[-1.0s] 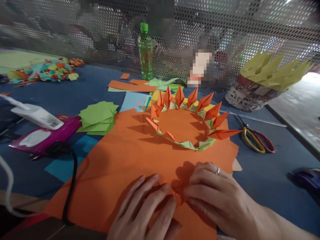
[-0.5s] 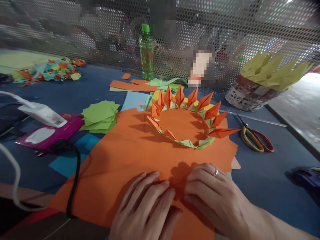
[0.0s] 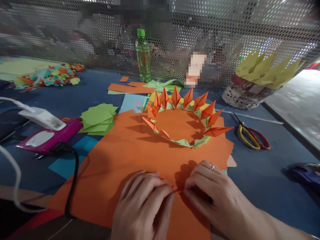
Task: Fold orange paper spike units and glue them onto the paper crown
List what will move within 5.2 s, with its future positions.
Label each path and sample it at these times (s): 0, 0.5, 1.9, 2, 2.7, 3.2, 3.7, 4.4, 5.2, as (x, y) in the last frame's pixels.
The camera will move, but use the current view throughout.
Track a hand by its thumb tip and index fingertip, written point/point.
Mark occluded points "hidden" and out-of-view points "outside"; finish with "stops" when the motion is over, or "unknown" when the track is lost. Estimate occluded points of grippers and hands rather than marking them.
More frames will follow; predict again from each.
folded orange paper spike unit: (178, 190) (179, 185) (176, 181) (176, 181) (173, 181) (173, 180) (172, 178) (170, 180) (172, 189)
left hand: (164, 193)/(171, 194) (167, 187)/(170, 194) (169, 186)/(169, 198) (169, 185)/(169, 197) (165, 180)/(163, 160) (161, 182)/(164, 158) (166, 178)/(161, 154) (154, 206)/(166, 190) (166, 210)/(171, 192)
right hand: (189, 186)/(190, 195) (189, 185)/(192, 192) (189, 184)/(190, 184) (189, 184)/(190, 184) (184, 184)/(189, 182) (188, 183)/(189, 184) (188, 182)/(189, 183) (188, 183)/(181, 176) (187, 200)/(171, 200)

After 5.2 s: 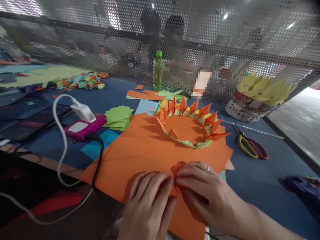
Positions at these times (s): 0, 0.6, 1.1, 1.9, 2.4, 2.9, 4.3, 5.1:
folded orange paper spike unit: (176, 177) (173, 181) (170, 183) (170, 180) (170, 179) (170, 178) (173, 178) (175, 182)
left hand: (170, 194)/(175, 180) (163, 198)/(171, 198) (160, 199)/(170, 198) (161, 202)/(168, 198) (164, 209)/(170, 194) (169, 205)/(170, 198) (159, 181)/(175, 171) (165, 185)/(171, 199)
right hand: (188, 187)/(175, 185) (181, 193)/(175, 191) (176, 186)/(174, 189) (175, 183)/(178, 188) (175, 182)/(178, 188) (177, 179)/(180, 182) (178, 183)/(180, 187) (181, 182)/(179, 188)

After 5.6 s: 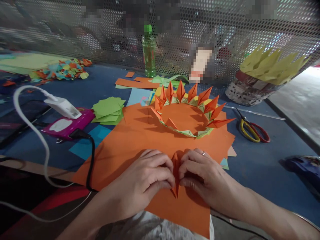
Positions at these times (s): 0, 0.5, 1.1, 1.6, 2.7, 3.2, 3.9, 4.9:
folded orange paper spike unit: (177, 174) (177, 169) (175, 167) (174, 167) (173, 164) (172, 165) (167, 161) (174, 171)
left hand: (172, 179)/(175, 191) (172, 170)/(175, 182) (168, 169)/(174, 175) (166, 172)/(173, 176) (165, 164)/(167, 171) (164, 164)/(167, 168) (156, 163)/(159, 155) (163, 198)/(173, 185)
right hand: (183, 175)/(181, 182) (187, 168)/(182, 172) (181, 171)/(182, 176) (182, 169)/(181, 176) (181, 169)/(182, 174) (182, 166)/(183, 167) (190, 166)/(184, 165) (182, 180)/(178, 183)

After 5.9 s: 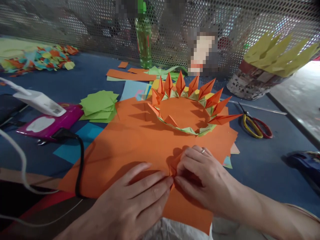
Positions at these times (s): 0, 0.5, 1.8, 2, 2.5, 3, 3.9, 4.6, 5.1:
folded orange paper spike unit: (174, 171) (174, 169) (174, 170) (174, 169) (176, 167) (175, 169) (196, 212) (231, 237) (241, 185)
left hand: (159, 210)/(174, 194) (162, 207)/(176, 193) (167, 207)/(172, 192) (166, 206)/(173, 192) (169, 209)/(175, 195) (167, 202)/(177, 201) outside/(196, 198) outside (260, 215)/(234, 198)
right hand: (177, 174)/(183, 180) (179, 176)/(184, 180) (184, 169)/(179, 167) (175, 178)/(179, 165) (187, 157)/(182, 151) (185, 160)/(178, 153) (201, 193)/(197, 198) (308, 196)/(300, 172) (311, 180)/outside

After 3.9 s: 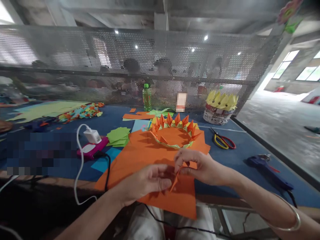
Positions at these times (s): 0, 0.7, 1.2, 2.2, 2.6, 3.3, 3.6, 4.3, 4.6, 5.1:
folded orange paper spike unit: (175, 179) (189, 183) (194, 161) (189, 133) stops
blue hot glue gun: (269, 171) (269, 171) (266, 169) (264, 163) (237, 169) (211, 163) (210, 163) (210, 165) (211, 166) (210, 168)
left hand: (175, 183)/(178, 177) (198, 200)/(191, 196) (200, 170)/(194, 171) (192, 132)/(190, 134) (193, 132)/(191, 132) (193, 135)/(191, 135) (194, 135)/(192, 135) (193, 135)/(192, 136) stops
right hand: (178, 171)/(176, 174) (236, 170)/(232, 158) (266, 174)/(273, 169) (262, 171)/(267, 163) (227, 172)/(225, 172) (203, 164)/(207, 170) (203, 164)/(207, 169) (202, 164)/(207, 171) (202, 166)/(207, 173) (202, 168)/(208, 175)

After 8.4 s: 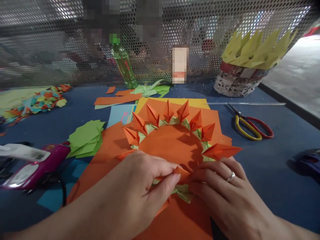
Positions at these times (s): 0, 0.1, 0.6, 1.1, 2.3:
folded orange paper spike unit: (183, 172) (184, 175) (190, 177) (190, 178) (192, 185)
right hand: (203, 191)/(190, 193) (201, 190)/(194, 195) (202, 191)/(196, 197) (204, 184)/(201, 199) (199, 186)/(205, 196)

